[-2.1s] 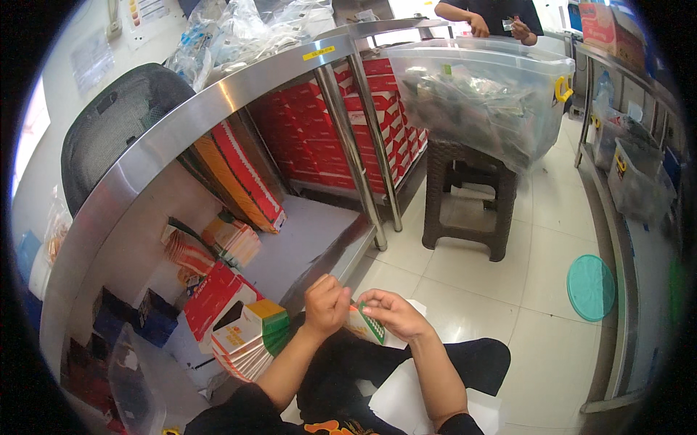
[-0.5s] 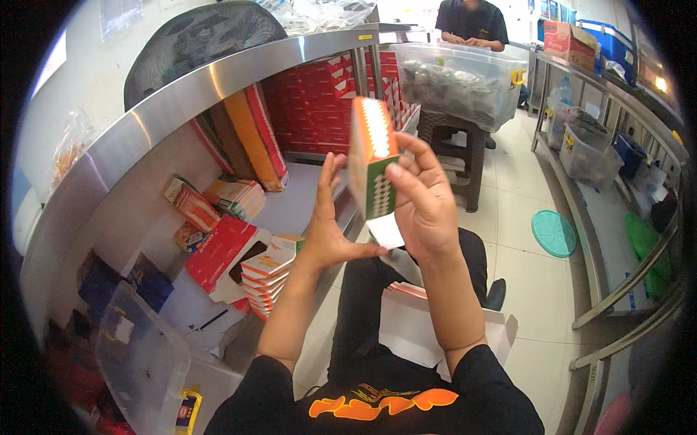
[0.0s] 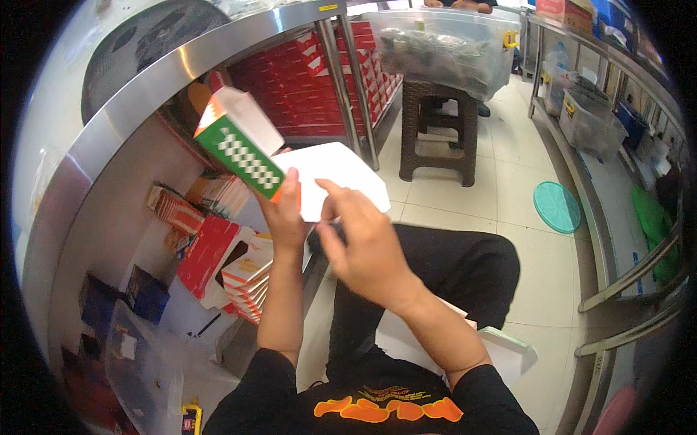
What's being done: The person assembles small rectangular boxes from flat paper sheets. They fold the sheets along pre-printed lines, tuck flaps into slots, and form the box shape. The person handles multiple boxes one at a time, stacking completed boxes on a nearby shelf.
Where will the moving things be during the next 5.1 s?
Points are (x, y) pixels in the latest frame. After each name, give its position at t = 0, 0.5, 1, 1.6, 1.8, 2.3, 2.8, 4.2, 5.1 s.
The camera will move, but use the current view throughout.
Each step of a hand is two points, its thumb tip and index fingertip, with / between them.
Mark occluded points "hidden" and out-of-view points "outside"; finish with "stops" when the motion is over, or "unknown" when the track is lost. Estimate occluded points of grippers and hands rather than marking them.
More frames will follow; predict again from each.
printed paper food box: (278, 165) (340, 151) (344, 172) (363, 178) (370, 177) (377, 176) (378, 172) (393, 174) (381, 208)
left hand: (287, 172)/(270, 153) (333, 178)/(306, 145) (341, 192)/(321, 174) (365, 193)/(344, 176) (370, 197)/(350, 175) (383, 203)/(353, 170) (383, 199)/(356, 165) (383, 175)/(383, 174) (381, 181)/(380, 175)
right hand: (319, 227)/(313, 193) (360, 191)/(365, 184) (358, 197)/(360, 190) (377, 196)/(377, 192) (377, 195)/(376, 192) (383, 198)/(383, 198) (384, 193)/(386, 188) (410, 170)/(411, 162) (394, 182)/(392, 177)

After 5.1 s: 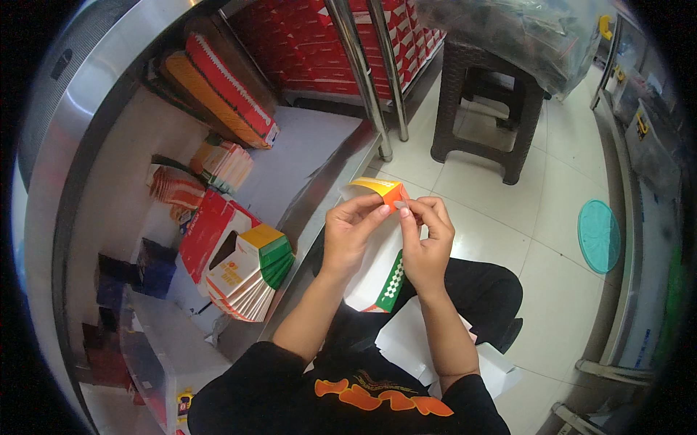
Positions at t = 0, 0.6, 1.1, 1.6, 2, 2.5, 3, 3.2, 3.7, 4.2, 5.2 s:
printed paper food box: (379, 248) (400, 199) (394, 170) (413, 201) (420, 231) (376, 220) (367, 214) (361, 216) (370, 218) (347, 214) (253, 274)
stack of folded paper boxes: (249, 274) (249, 274) (249, 274) (249, 274) (249, 274) (249, 274) (249, 274) (249, 274) (249, 274) (249, 274) (257, 287)
left hand: (385, 208)/(387, 197) (416, 203)/(418, 196) (305, 167)/(330, 169) (390, 223)/(388, 185) (405, 236)/(404, 207) (371, 229)/(349, 224) (356, 228)/(326, 188) (345, 227)/(327, 192) (353, 241)/(334, 200) (307, 217)/(309, 195) (236, 302)/(218, 290)
right hand: (404, 212)/(403, 202) (426, 206)/(428, 198) (416, 210)/(390, 189) (416, 207)/(411, 198) (436, 211)/(432, 208) (375, 224)/(413, 191) (372, 218)/(400, 177) (359, 219)/(389, 179) (371, 220)/(401, 183) (380, 220)/(413, 191) (260, 264)/(268, 230)

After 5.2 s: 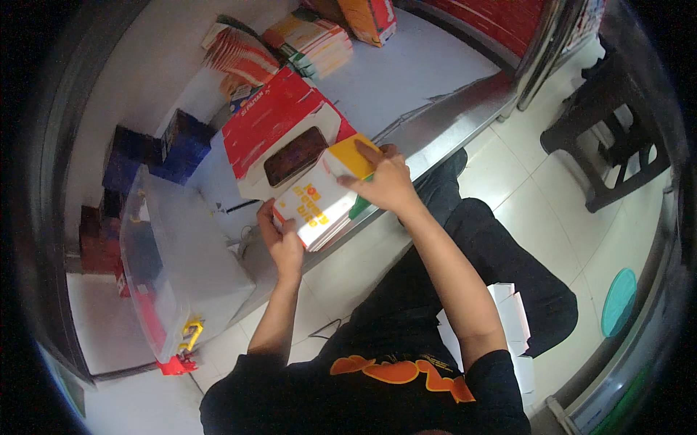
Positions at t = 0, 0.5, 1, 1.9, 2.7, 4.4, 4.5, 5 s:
printed paper food box: (327, 191) (324, 201) (405, 155) (420, 132) (420, 124) (437, 81) stops
stack of folded paper boxes: (333, 212) (328, 212) (408, 162) (420, 141) (408, 134) (424, 102) stops
stack of flat box sheets: (495, 332) (495, 332) (495, 332) (495, 332) (486, 347) (544, 255) (548, 257) (551, 339)
left hand: (291, 219)/(271, 199) (304, 232)/(284, 221) (379, 178)/(354, 161) (426, 171)/(403, 129) (409, 159)/(399, 111) (537, 237)/(541, 214) (536, 238)/(540, 215) (562, 317)/(572, 284)
right hand: (343, 182)/(363, 143) (338, 214)/(344, 168) (417, 162)/(433, 117) (423, 143)/(440, 99) (526, 350)/(555, 336) (556, 312)/(570, 298) (566, 318)/(586, 296) (579, 339)/(597, 322)

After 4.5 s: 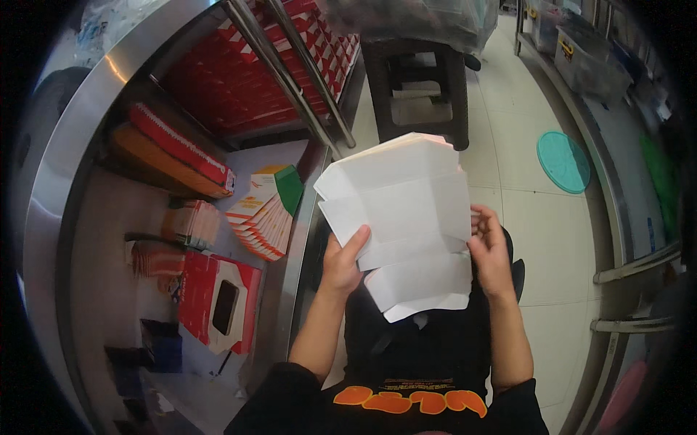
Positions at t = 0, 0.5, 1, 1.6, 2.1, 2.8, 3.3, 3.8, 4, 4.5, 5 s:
stack of flat box sheets: (399, 225) (419, 269) (539, 376) (536, 225) (466, 314) (468, 306) (435, 307) stops
printed paper food box: hidden hidden hidden hidden (466, 312) (469, 303) (408, 184) (369, 190) (373, 176) (377, 188) (383, 108)
left hand: (367, 228)/(368, 209) (387, 257)/(380, 230) (512, 385)/(515, 365) (514, 240)/(514, 215) (419, 299)/(425, 296) (407, 279)/(421, 278) (414, 215)/(361, 162) (348, 153)/(352, 151) (358, 156)/(363, 157) (378, 172)/(374, 174) (402, 173)/(403, 160)
right hand: (460, 241)/(468, 207) (454, 246)/(468, 215) (604, 340)/(609, 306) (579, 188)/(573, 178) (420, 291)/(433, 264) (431, 323)/(430, 315) (469, 213)/(459, 191) (377, 178)/(373, 165) (378, 175)/(375, 160) (382, 179)/(380, 154) (399, 128)/(421, 101)

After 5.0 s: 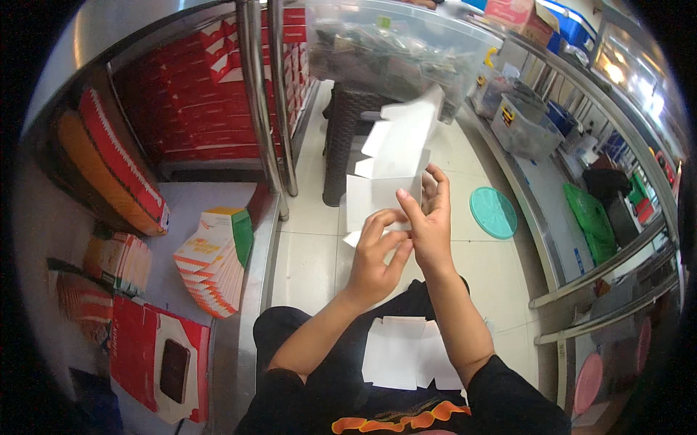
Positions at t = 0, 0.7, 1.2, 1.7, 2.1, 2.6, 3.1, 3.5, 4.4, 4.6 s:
printed paper food box: (390, 174) (309, 215) (328, 202) (334, 214) (373, 255) (392, 275) (353, 221) (349, 231) (375, 236) (381, 245)
left hand: (408, 240)/(406, 227) (366, 216)/(362, 205) (382, 221)/(377, 209) (388, 230)/(381, 215) (398, 258)/(401, 249) (361, 226)/(371, 212) (360, 207)/(347, 194) (383, 222)/(382, 215) (353, 209)/(346, 193) (374, 218)/(376, 193)
right hand: (404, 196)/(421, 171) (380, 222)/(376, 213) (401, 224)/(395, 218) (384, 232)/(390, 222) (390, 229)/(395, 243) (407, 216)/(402, 216) (390, 234)/(387, 223) (398, 219)/(393, 213) (390, 239)/(386, 223) (389, 243)/(387, 227)

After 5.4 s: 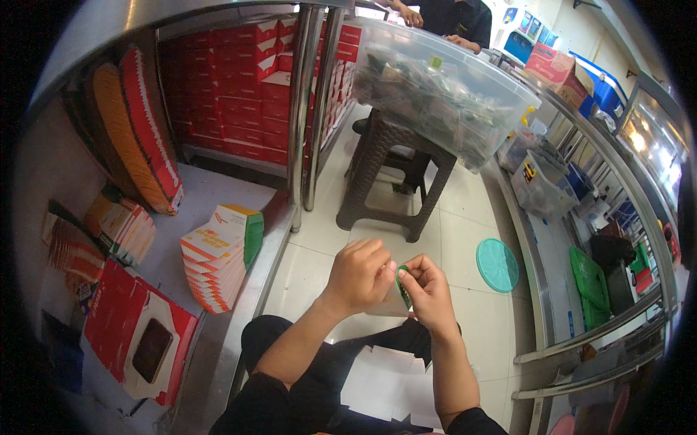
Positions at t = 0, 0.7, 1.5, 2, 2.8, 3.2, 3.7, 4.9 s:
printed paper food box: (390, 291) (424, 247) (387, 223) (397, 231) (403, 234) (406, 241) (396, 237) (384, 277)
left hand: (395, 268)/(382, 269) (418, 304)/(397, 217) (387, 256)/(368, 202) (393, 259)/(377, 212) (401, 278)/(383, 213) (404, 286)/(388, 216) (366, 237)/(375, 221) (403, 260)/(402, 252)
right hand: (397, 273)/(401, 275) (455, 251)/(452, 229) (398, 269)/(400, 260) (405, 272)/(405, 268) (400, 277)/(401, 275) (402, 282)/(404, 273) (445, 290)/(429, 273) (412, 270)/(414, 256)

